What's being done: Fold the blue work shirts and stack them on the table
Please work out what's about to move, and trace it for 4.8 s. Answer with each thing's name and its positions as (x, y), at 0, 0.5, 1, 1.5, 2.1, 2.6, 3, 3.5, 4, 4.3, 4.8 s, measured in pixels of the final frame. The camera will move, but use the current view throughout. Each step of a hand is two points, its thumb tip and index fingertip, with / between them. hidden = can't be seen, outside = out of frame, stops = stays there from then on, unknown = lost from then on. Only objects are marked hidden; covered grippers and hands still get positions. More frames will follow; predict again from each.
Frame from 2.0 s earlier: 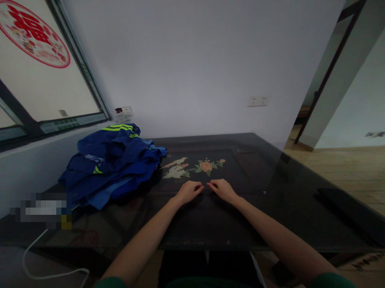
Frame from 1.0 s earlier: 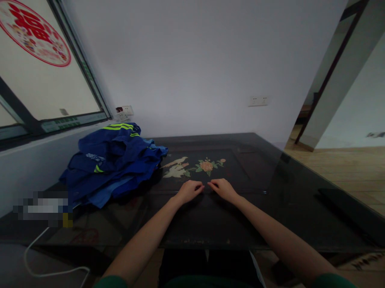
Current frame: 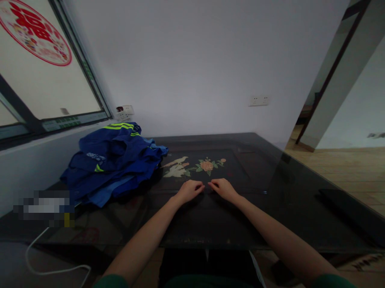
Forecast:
blue work shirt with reflective stripes: (112, 149) (112, 149) (114, 146) (157, 162) (203, 198) (199, 195) (195, 205) (220, 223) (211, 223) (212, 220) (221, 231)
left hand: (203, 187)/(202, 193) (137, 154)/(131, 148) (129, 156)/(127, 153) (193, 167)/(194, 163) (170, 187)/(174, 180) (154, 185)/(156, 175) (172, 206)/(171, 204) outside/(252, 285) (161, 274)/(162, 278) (183, 180)/(184, 175) (192, 198)/(193, 194)
right hand: (209, 183)/(212, 190) (209, 184)/(213, 191) (209, 184)/(212, 192) (214, 177)/(212, 176) (228, 184)/(222, 183) (193, 229)/(181, 217) (231, 208)/(226, 202) (232, 185)/(231, 179) (240, 178)/(236, 177) (241, 178)/(240, 178) (226, 191)/(228, 179)

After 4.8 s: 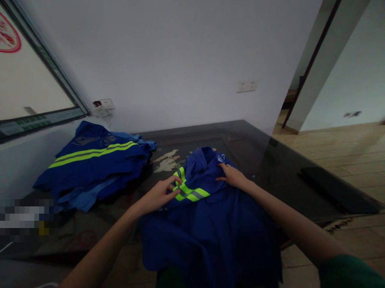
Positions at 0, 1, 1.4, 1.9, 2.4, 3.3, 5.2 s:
blue work shirt with reflective stripes: (211, 220) (215, 241) (218, 229) (210, 199) (189, 195) (191, 223) (199, 165)
left hand: (181, 191)/(182, 187) (192, 178)/(193, 180) (192, 200)/(191, 187) (142, 108)/(148, 108) (181, 141)/(178, 143) (169, 194)/(168, 188) unknown
right hand: (217, 180)/(218, 168) (208, 222)/(198, 223) (222, 159)/(219, 154) (240, 124)/(235, 106) (163, 220)/(156, 199) (190, 175)/(191, 169) unknown

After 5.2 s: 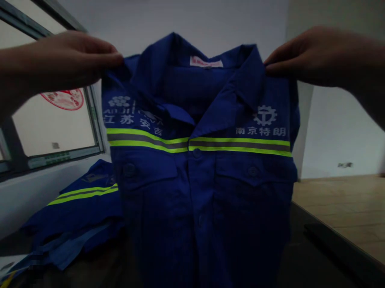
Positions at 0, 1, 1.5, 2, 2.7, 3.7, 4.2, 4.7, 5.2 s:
blue work shirt with reflective stripes: (202, 208) (190, 179) (191, 199) (200, 267) (200, 254) (201, 251) (202, 250) (205, 236) (205, 227)
left hand: (103, 57)/(118, 76) (89, 11)/(98, 24) (154, 119)/(155, 130) (177, 192)/(174, 197) (175, 192)/(176, 192) (188, 195)/(187, 189) (191, 197)/(188, 190) (194, 190)/(192, 184) (194, 185)/(192, 180)

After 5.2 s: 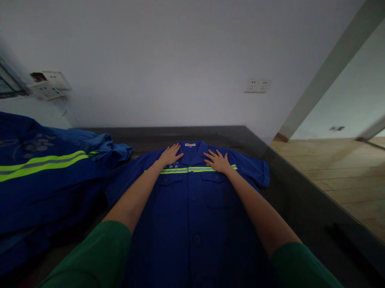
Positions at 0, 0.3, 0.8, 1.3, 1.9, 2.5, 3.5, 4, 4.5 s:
blue work shirt with reflective stripes: (194, 204) (194, 203) (196, 213) (196, 210) (190, 213) (185, 214) (184, 235) (185, 232) (185, 238)
left hand: (182, 154)/(180, 146) (175, 167)/(177, 159) (111, 175)/(115, 171) (101, 166)/(108, 160) (136, 170)/(135, 161) (138, 173)/(140, 164) (124, 188)/(118, 194) unknown
right hand: (205, 161)/(204, 153) (206, 158)/(205, 152) (207, 179)/(206, 169) (207, 178)/(206, 168) (202, 176)/(202, 167) (214, 168)/(215, 159) (244, 188)/(249, 191) (247, 191)/(253, 187) (247, 192)/(256, 191)

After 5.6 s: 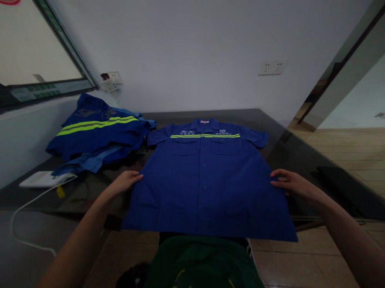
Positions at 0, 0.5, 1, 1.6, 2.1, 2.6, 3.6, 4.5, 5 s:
blue work shirt with reflective stripes: (205, 172) (205, 175) (206, 174) (206, 174) (209, 177) (208, 176) (207, 175) (209, 177) (213, 179)
left hand: (147, 177)/(141, 181) (134, 214)/(130, 202) (127, 214)/(127, 199) (127, 213)/(124, 203) (139, 228)/(138, 218) (137, 224)/(133, 219) (136, 166)/(139, 165) (159, 143)/(155, 142) (176, 136)/(172, 126)
right hand: (269, 183)/(271, 179) (299, 231)/(293, 227) (295, 227)/(293, 224) (300, 223)/(293, 216) (296, 231)/(297, 227) unknown

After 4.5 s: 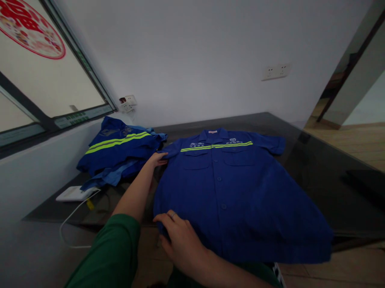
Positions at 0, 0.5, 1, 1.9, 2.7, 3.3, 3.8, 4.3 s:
blue work shirt with reflective stripes: (221, 186) (225, 188) (236, 186) (235, 187) (234, 184) (234, 185) (233, 189) (230, 180)
left hand: (170, 154)/(166, 153) (185, 147)/(181, 137) (212, 151)/(211, 140) (216, 154)/(219, 144) (188, 241)/(191, 237) (199, 240)/(198, 235) (200, 171)/(201, 173) (200, 147)/(199, 142)
right hand: (164, 236)/(152, 221) (182, 234)/(173, 225) (216, 239)/(206, 236) (215, 254)/(204, 237) (218, 249)/(231, 253) (231, 227)/(230, 231) (226, 166)/(223, 164) unknown

